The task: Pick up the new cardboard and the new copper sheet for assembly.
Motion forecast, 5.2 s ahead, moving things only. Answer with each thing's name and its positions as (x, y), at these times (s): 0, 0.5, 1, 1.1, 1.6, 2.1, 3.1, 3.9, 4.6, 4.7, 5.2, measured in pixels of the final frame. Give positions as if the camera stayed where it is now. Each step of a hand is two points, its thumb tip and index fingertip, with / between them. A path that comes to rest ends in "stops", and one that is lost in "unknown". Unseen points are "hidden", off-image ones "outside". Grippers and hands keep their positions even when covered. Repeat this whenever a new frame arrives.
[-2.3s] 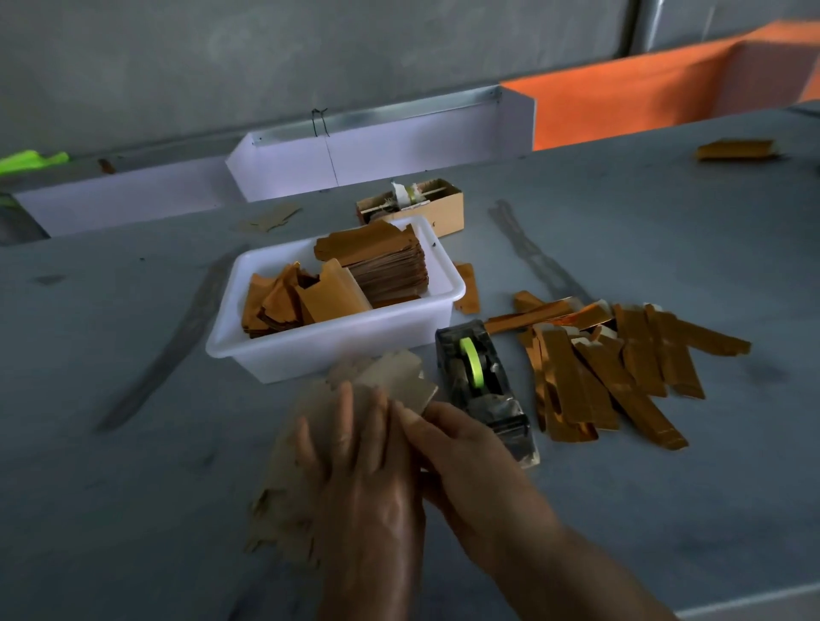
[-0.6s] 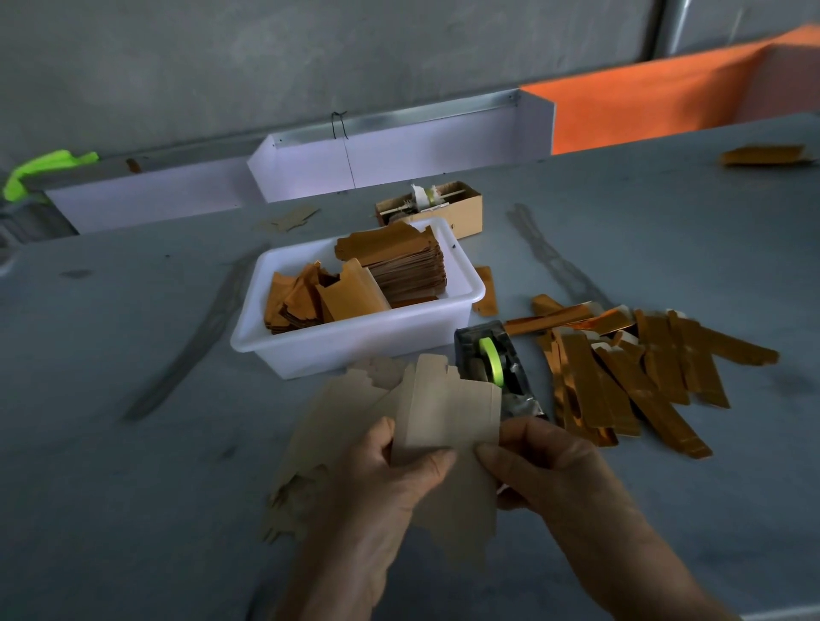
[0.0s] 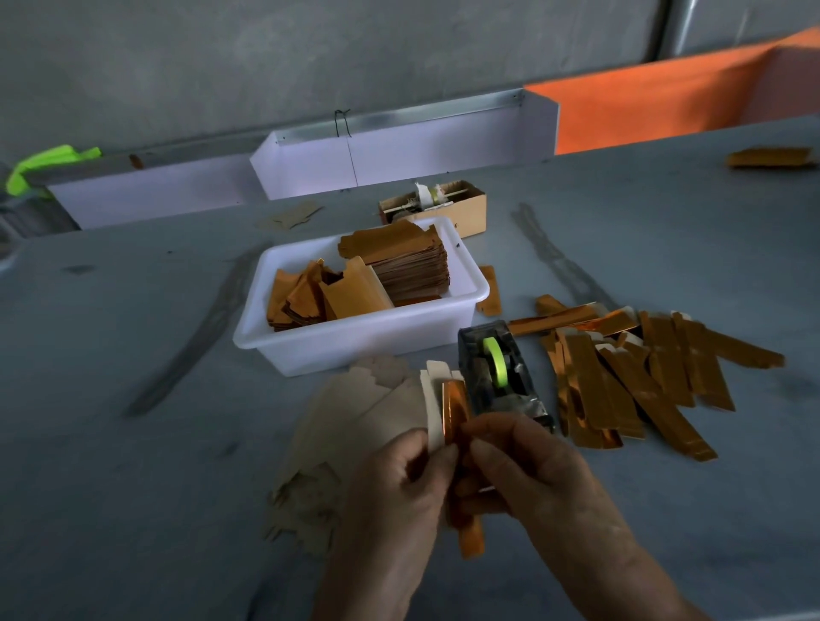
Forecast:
copper-faced cardboard box blank: (455, 455) (488, 490) (498, 456) (500, 461) (491, 465) (496, 448) (510, 428) (516, 434) (525, 462) (524, 466) (527, 473)
left hand: (459, 434)/(472, 451) (479, 462)/(487, 464) (480, 494)/(472, 464) (500, 515)/(491, 502) (472, 458)/(487, 465) (482, 424)/(497, 449) (496, 411)/(507, 423) (508, 410)/(513, 418) (526, 429)/(536, 447) (526, 431)/(539, 448) (523, 444)/(536, 453)
right hand: (469, 449)/(456, 437) (489, 444)/(478, 442) (485, 436)/(475, 432) (489, 433)/(476, 440) (515, 398)/(496, 422) (521, 406)/(518, 415) (526, 436)/(529, 450) (570, 432)/(568, 442) (527, 445)/(521, 376) (524, 442)/(530, 374) (518, 444)/(529, 376)

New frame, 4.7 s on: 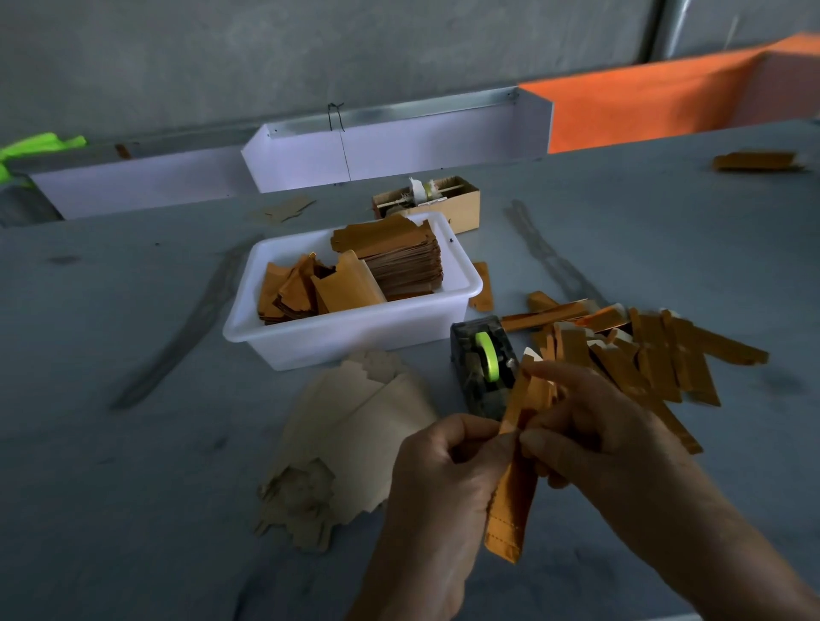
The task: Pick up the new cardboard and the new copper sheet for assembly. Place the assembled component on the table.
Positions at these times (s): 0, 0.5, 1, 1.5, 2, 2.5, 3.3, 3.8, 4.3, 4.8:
copper-faced cardboard box blank: (515, 458) (518, 466) (515, 456) (515, 455) (630, 378) stops
copper-faced cardboard box blank: hidden (376, 443) (376, 443) (376, 443) (379, 435) (378, 405) (440, 437) (455, 458) (493, 470) (499, 444)
left hand: (517, 424)/(530, 441) (514, 437)/(527, 447) (504, 441)/(521, 450) (502, 429)/(510, 449) (360, 423)/(327, 403) (364, 406)/(374, 414) (466, 444)/(456, 413) (467, 443)/(478, 454) (477, 443)/(472, 429) (465, 429)/(462, 478)
right hand: (515, 436)/(522, 367) (509, 437)/(521, 370) (493, 422)/(537, 355) (521, 437)/(500, 420) (621, 396)/(620, 385) (472, 431)/(465, 403) (451, 451)/(476, 442) (467, 446)/(483, 416) (489, 434)/(479, 413) (479, 429)/(471, 434)

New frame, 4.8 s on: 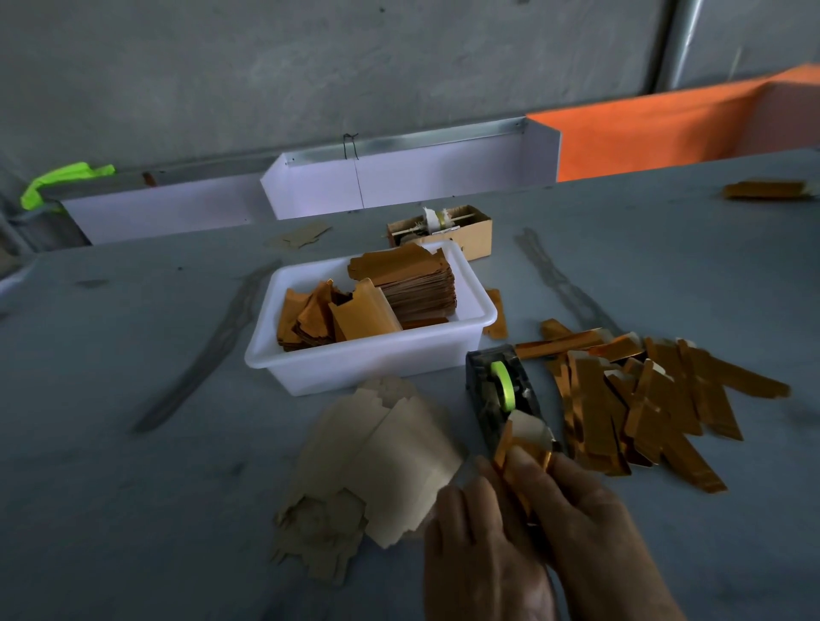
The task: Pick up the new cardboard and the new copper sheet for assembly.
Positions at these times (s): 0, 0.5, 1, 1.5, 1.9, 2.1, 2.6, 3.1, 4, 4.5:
copper-faced cardboard box blank: (520, 480) (517, 517) (493, 473) (524, 467) (521, 467) (515, 471) (539, 467) (533, 473) (543, 506) (550, 455)
left hand: (484, 462)/(480, 512) (526, 514)/(518, 532) (475, 461)/(476, 474) (505, 455)/(511, 463) (507, 458)/(517, 468) (510, 464)/(516, 478) (522, 448)/(525, 458) (526, 461)/(524, 462) (544, 478)/(554, 481) (525, 470)/(545, 481)
right hand: (498, 462)/(490, 467) (497, 481)/(491, 491) (539, 436)/(532, 442) (523, 436)/(516, 445) (538, 447)/(539, 459) (534, 460)/(543, 475) (535, 466)/(538, 472) (581, 465)/(576, 459) (532, 476)/(550, 445) (518, 451)/(553, 426)

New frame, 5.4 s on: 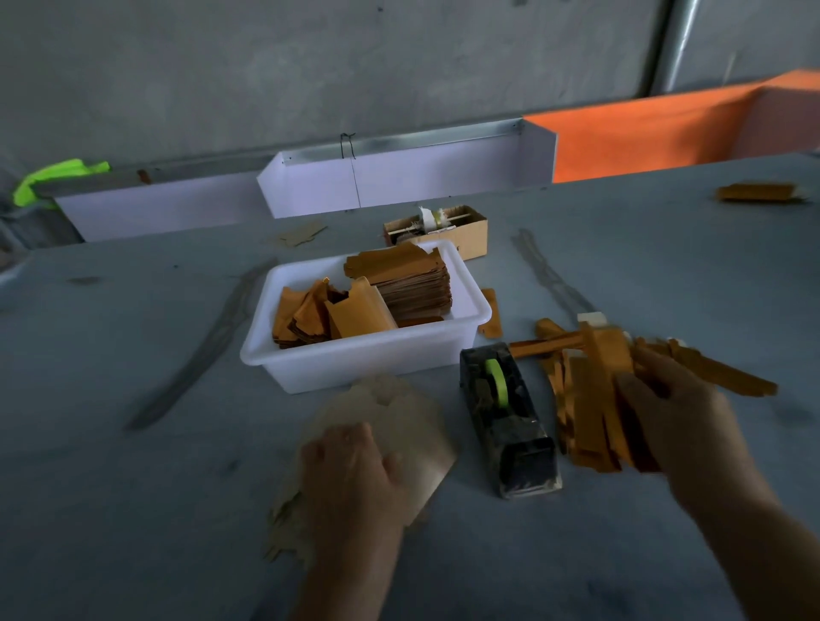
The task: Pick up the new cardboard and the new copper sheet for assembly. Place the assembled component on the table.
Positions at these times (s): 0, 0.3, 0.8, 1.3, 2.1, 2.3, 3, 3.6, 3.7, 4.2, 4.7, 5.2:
copper-faced cardboard box blank: (620, 394) (622, 412) (596, 391) stops
copper-faced cardboard box blank: (407, 455) (403, 461) (439, 445) (453, 475) (468, 502) (494, 515) (505, 466) (462, 481) (469, 460) (514, 454) (500, 446) (532, 456)
left hand: (393, 435)/(369, 414) (379, 438)/(360, 440) (436, 444)/(422, 454) (468, 465)/(456, 455) (478, 466)/(485, 487) (498, 502)/(497, 483) (475, 467)/(469, 520) (446, 479)/(453, 491) (451, 459)/(462, 476) (494, 443)/(511, 454) (488, 442)/(501, 443) (515, 438)/(523, 447)
right hand: (619, 369)/(607, 358) (624, 409)/(637, 393) (497, 460)/(486, 437) (471, 487)/(486, 478) (477, 476)/(485, 434) (487, 493)/(465, 480) (475, 475)/(471, 493) (549, 424)/(544, 439) (541, 424)/(534, 438) (519, 426)/(509, 434) (529, 445)/(533, 456) (530, 471)/(530, 463)

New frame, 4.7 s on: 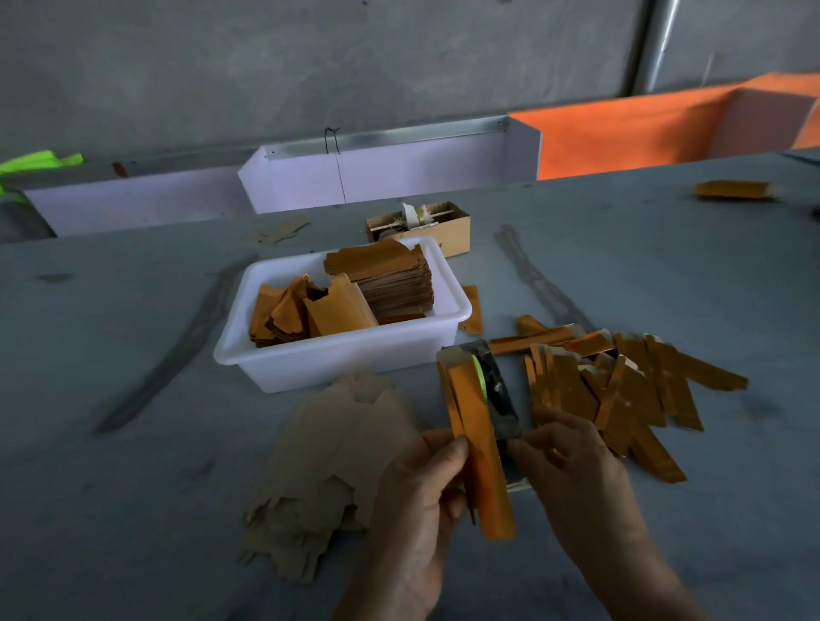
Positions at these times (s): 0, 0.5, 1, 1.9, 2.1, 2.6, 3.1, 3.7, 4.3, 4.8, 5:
copper-faced cardboard box blank: (477, 444) (504, 453) (492, 452) (501, 491) (505, 488) (483, 474) (565, 402) (579, 405) stops
copper-faced cardboard box blank: hidden hidden hidden hidden hidden hidden (390, 446) (387, 462) (398, 464) (442, 471) (453, 473)
left hand: (465, 440)/(479, 441) (492, 435)/(499, 444) (490, 444)/(499, 452) (494, 456)/(509, 472) (482, 456)/(501, 474) (473, 454)/(484, 466) (381, 439)/(352, 418) (332, 441)/(327, 444) (377, 455)/(363, 427) (441, 507)/(437, 475) (443, 502)/(428, 483)
right hand: (507, 443)/(510, 453) (508, 468)/(508, 460) (532, 455)/(521, 444) (494, 455)/(513, 433) (491, 437)/(517, 420) (468, 467)/(486, 456) (569, 385)/(560, 388) (560, 429)/(561, 395) (483, 492)/(471, 480) (465, 476)/(453, 472) (470, 479)/(458, 478)

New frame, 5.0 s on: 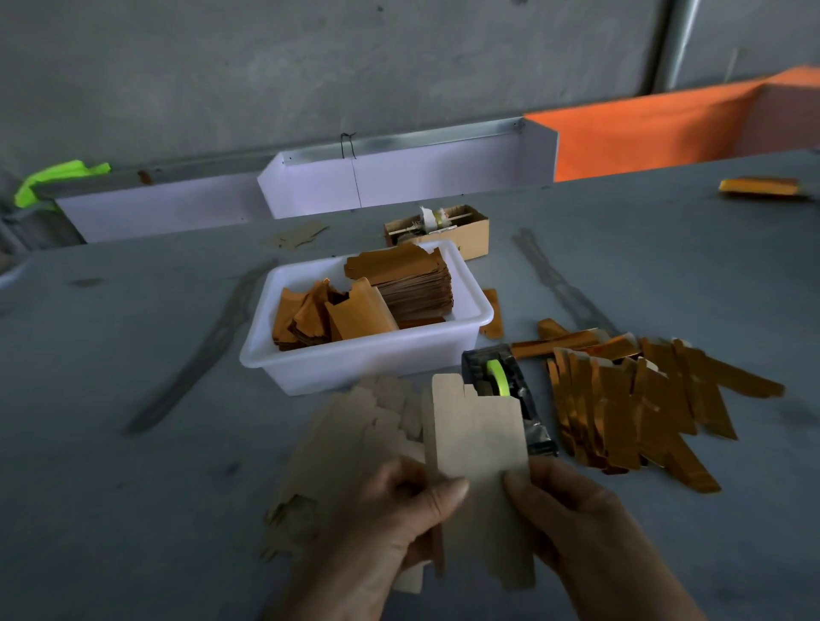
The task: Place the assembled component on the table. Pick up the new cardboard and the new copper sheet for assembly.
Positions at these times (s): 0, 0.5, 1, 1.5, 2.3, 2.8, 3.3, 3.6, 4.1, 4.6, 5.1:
copper-faced cardboard box blank: (479, 479) (480, 475) (467, 478) (471, 493) (502, 489) (513, 494) (471, 500) (471, 477) (498, 469) (505, 460) (536, 459)
left hand: (472, 509)/(453, 489) (463, 468)/(454, 494) (478, 459)/(466, 459) (478, 468)/(495, 470) (515, 507)/(492, 441) (510, 526)/(498, 489) (470, 480)/(457, 500) (457, 473)/(463, 488) (484, 455)/(493, 472) (493, 450)/(501, 468) (522, 438)/(525, 442)
right hand: (497, 486)/(484, 484) (508, 482)/(492, 477) (480, 493)/(504, 485) (482, 495)/(495, 473) (492, 474)/(487, 470) (493, 468)/(477, 472) (545, 443)/(531, 454) (530, 432)/(525, 448) (522, 431)/(517, 434) (533, 458)/(538, 475) (522, 460)/(530, 466)

